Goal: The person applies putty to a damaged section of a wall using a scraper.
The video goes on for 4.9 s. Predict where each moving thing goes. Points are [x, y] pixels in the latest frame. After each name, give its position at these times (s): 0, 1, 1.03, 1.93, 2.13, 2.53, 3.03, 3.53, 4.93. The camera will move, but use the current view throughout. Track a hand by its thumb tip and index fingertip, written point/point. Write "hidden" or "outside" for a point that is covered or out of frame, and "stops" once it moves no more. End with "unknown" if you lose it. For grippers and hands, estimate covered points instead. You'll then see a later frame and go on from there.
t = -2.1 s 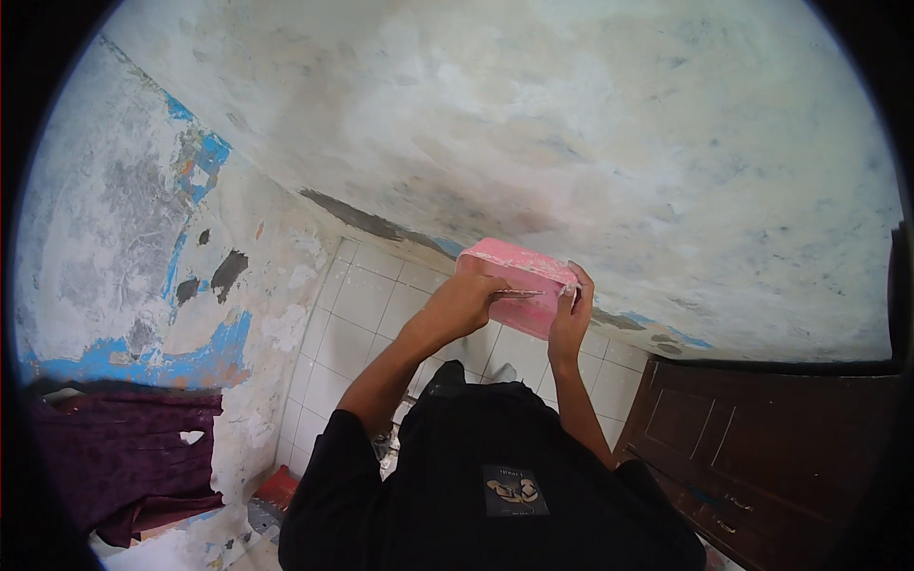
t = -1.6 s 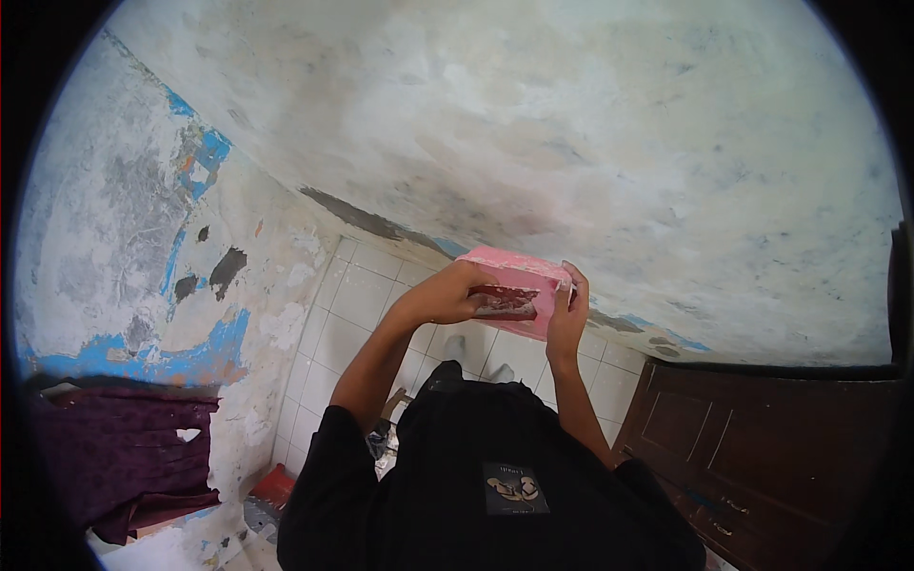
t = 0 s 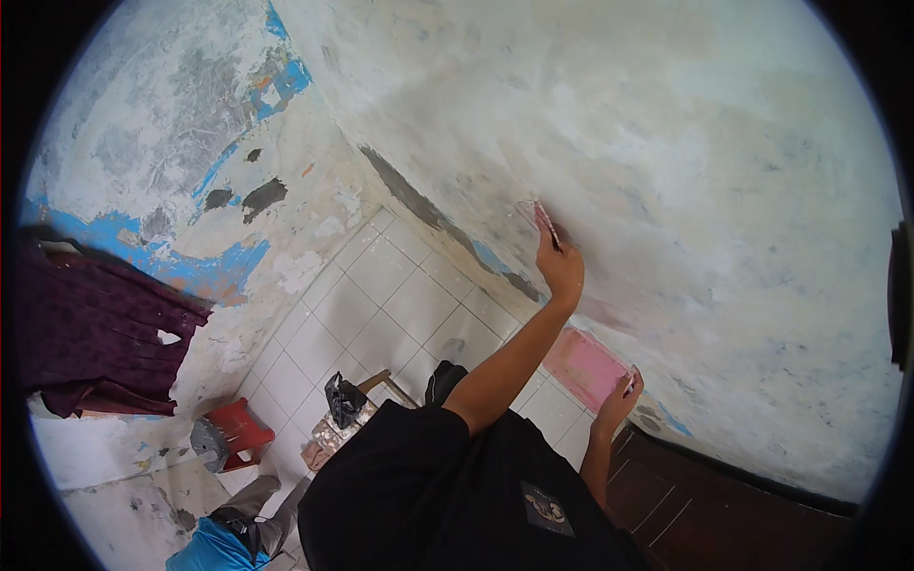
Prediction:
pink plastic putty tray: [586, 368] [584, 376] [584, 376] [569, 392] [572, 407] [577, 395] [567, 418] [568, 400] [575, 384]
red putty scraper: [541, 221] [549, 236] [545, 240] [489, 227] [538, 219] [524, 257] [542, 221] [489, 253] [571, 329]
left hand: [559, 241]/[539, 213] [558, 268]/[541, 236] [554, 268]/[536, 238] [502, 242]/[483, 228] [549, 241]/[527, 216] [540, 275]/[525, 257] [559, 253]/[537, 224] [509, 260]/[490, 243] [552, 346]/[558, 329]
right hand: [627, 374]/[633, 368] [618, 375]/[623, 371] [618, 374]/[623, 370] [605, 392]/[609, 389] [607, 407]/[611, 404] [610, 395]/[615, 392] [601, 417]/[605, 413] [604, 401]/[605, 397] [612, 385]/[619, 378]

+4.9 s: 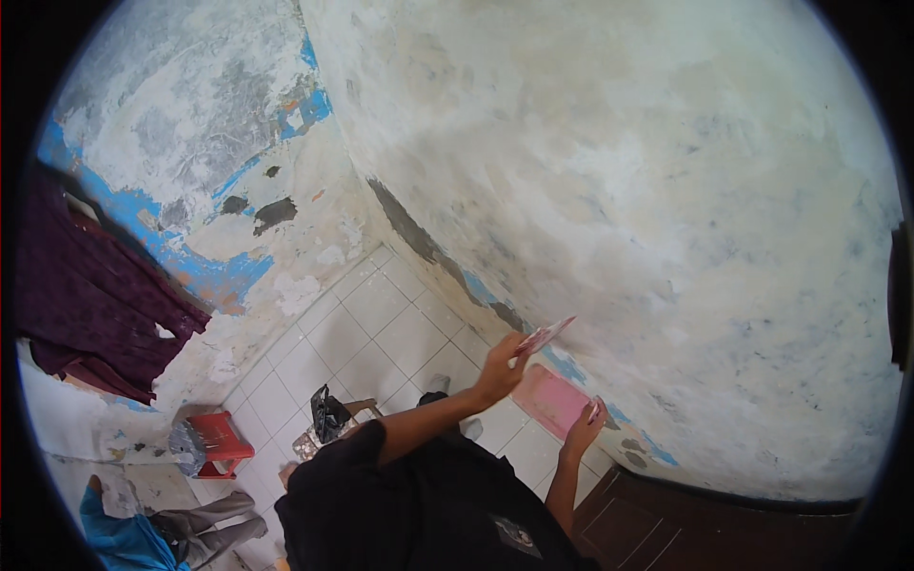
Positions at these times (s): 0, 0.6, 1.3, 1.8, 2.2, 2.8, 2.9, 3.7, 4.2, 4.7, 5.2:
pink plastic putty tray: [554, 403] [554, 359] [552, 371] [552, 379] [549, 383] [556, 391] [555, 390] [548, 374] [535, 357] [540, 363] [544, 366]
red putty scraper: [546, 335] [535, 352] [544, 370] [544, 381] [528, 386] [516, 303] [506, 277] [454, 154] [525, 154] [499, 112] [478, 104]
left hand: [528, 351]/[534, 335] [521, 355]/[528, 349] [532, 366]/[544, 362] [531, 377]/[546, 375] [517, 386]/[527, 381] [495, 301]/[506, 292] [485, 280]/[496, 270] [458, 170]/[453, 157] [521, 198]/[530, 157] [498, 155]/[490, 118] [488, 157]/[476, 115]
right hand: [591, 402]/[598, 397] [592, 370]/[599, 360] [589, 380]/[595, 371] [592, 389]/[598, 379] [585, 392]/[591, 385] [594, 402]/[600, 395] [594, 403]/[599, 396] [584, 381]/[591, 378] [574, 364]/[580, 363] [577, 367]/[584, 367] [581, 370]/[587, 370]

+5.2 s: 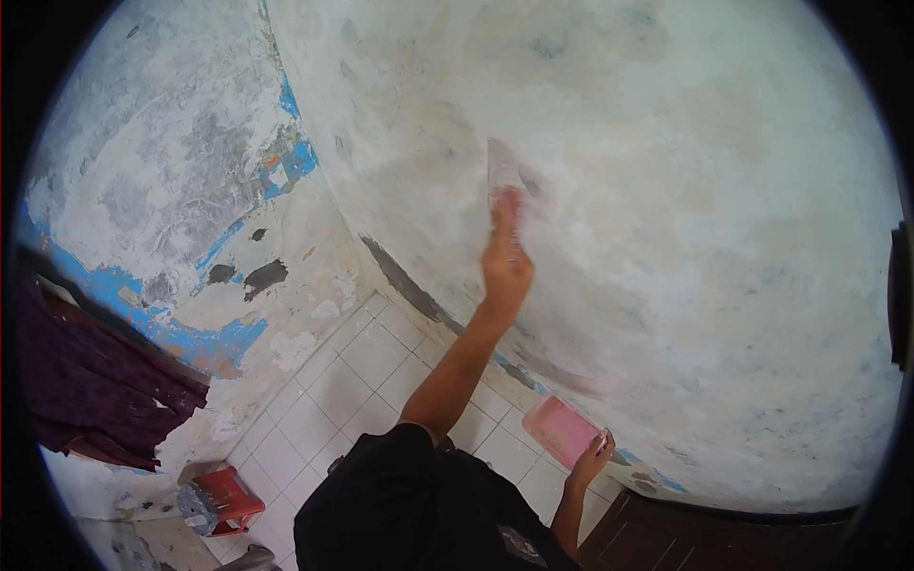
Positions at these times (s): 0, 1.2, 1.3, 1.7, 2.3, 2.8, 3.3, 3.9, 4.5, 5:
pink plastic putty tray: [564, 433] [563, 443] [561, 442] [558, 438] [560, 441] [554, 436] [547, 442] [544, 426] [514, 415] [513, 411]
red putty scraper: [506, 191] [550, 211] [565, 242] [487, 218] [480, 216] [462, 257] [581, 283] [503, 287] [496, 241] [494, 233]
left hand: [517, 253]/[506, 209] [550, 263]/[547, 219] [557, 282]/[562, 244] [510, 265]/[491, 221] [495, 268]/[489, 230] [483, 284]/[471, 262] [558, 324]/[566, 276] [491, 314]/[497, 292] [478, 244]/[477, 236] [476, 233]/[465, 229]
right hand: [601, 435]/[605, 431] [600, 446]/[603, 443] [598, 443]/[603, 440] [593, 441]/[598, 438] [594, 442]/[599, 439] [590, 438]/[595, 435] [584, 443]/[589, 441] [580, 426]/[586, 424] [549, 416]/[558, 415] [549, 417]/[558, 417]

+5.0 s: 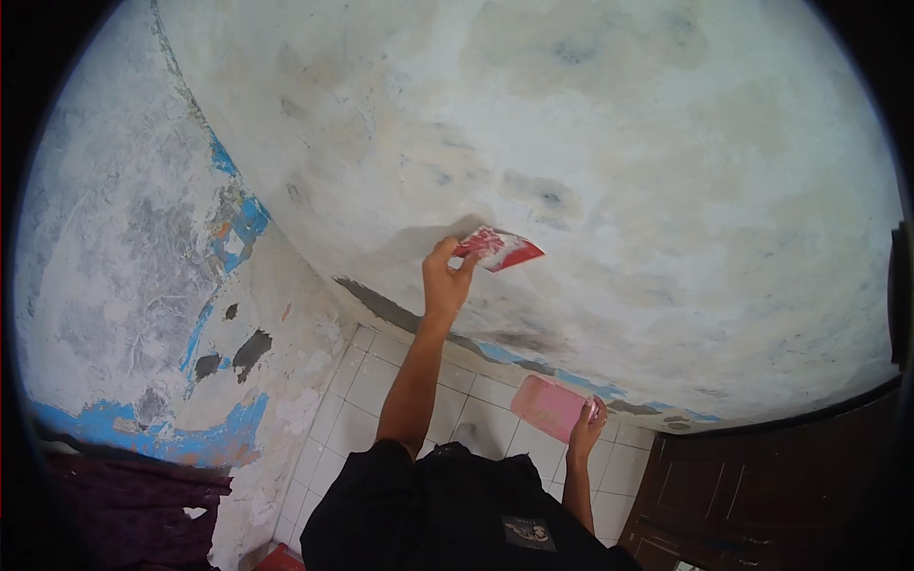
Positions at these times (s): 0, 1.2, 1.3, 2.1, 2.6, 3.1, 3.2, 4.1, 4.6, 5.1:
pink plastic putty tray: [553, 408] [547, 415] [547, 415] [525, 378] [527, 379] [526, 372] stops
red putty scraper: [497, 248] [489, 231] [476, 232] [517, 386] [520, 387] [513, 376] [518, 374] [517, 384] [519, 387] [504, 379]
left hand: [478, 253]/[465, 252] [469, 241]/[460, 235] [458, 247]/[449, 241] [501, 390]/[507, 386] [508, 393]/[513, 385] [503, 384]/[514, 374] [503, 380]/[514, 370] [503, 384]/[512, 375] [506, 389]/[514, 379] [487, 376]/[493, 370]
right hand: [589, 403]/[595, 399] [582, 409]/[588, 404] [583, 409]/[589, 404] [569, 379]/[574, 363] [572, 378]/[578, 361] [575, 373]/[581, 356] [576, 372]/[581, 355] [574, 373]/[582, 352] [576, 369]/[581, 349] [578, 364]/[583, 349]

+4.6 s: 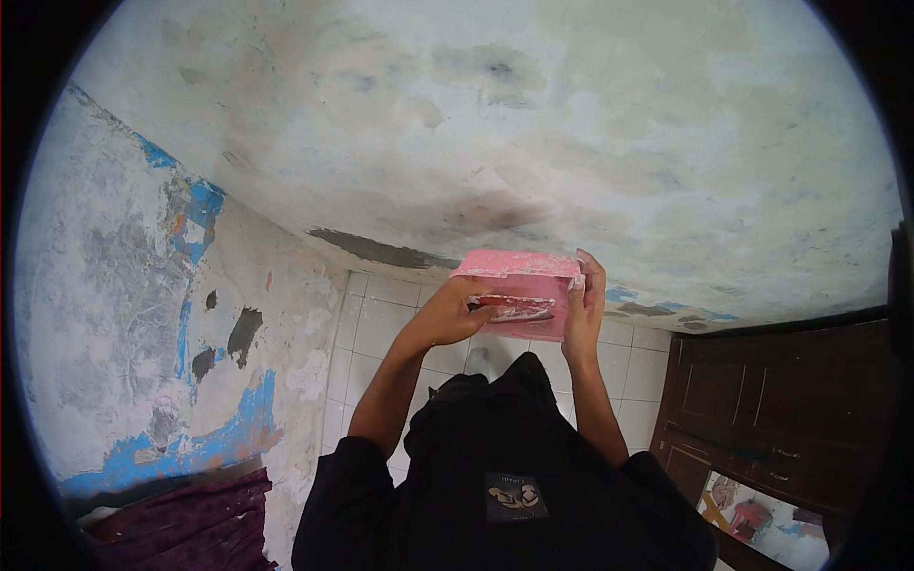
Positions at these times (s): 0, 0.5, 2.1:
pink plastic putty tray: [520, 291] [524, 286] [611, 318]
red putty scraper: [513, 307] [495, 299] [545, 202]
left hand: [498, 312]/[505, 298] [475, 300]/[480, 292] [556, 235]/[536, 211]
right hand: [575, 276]/[578, 252] [578, 269]/[581, 252] [649, 299]/[648, 288]

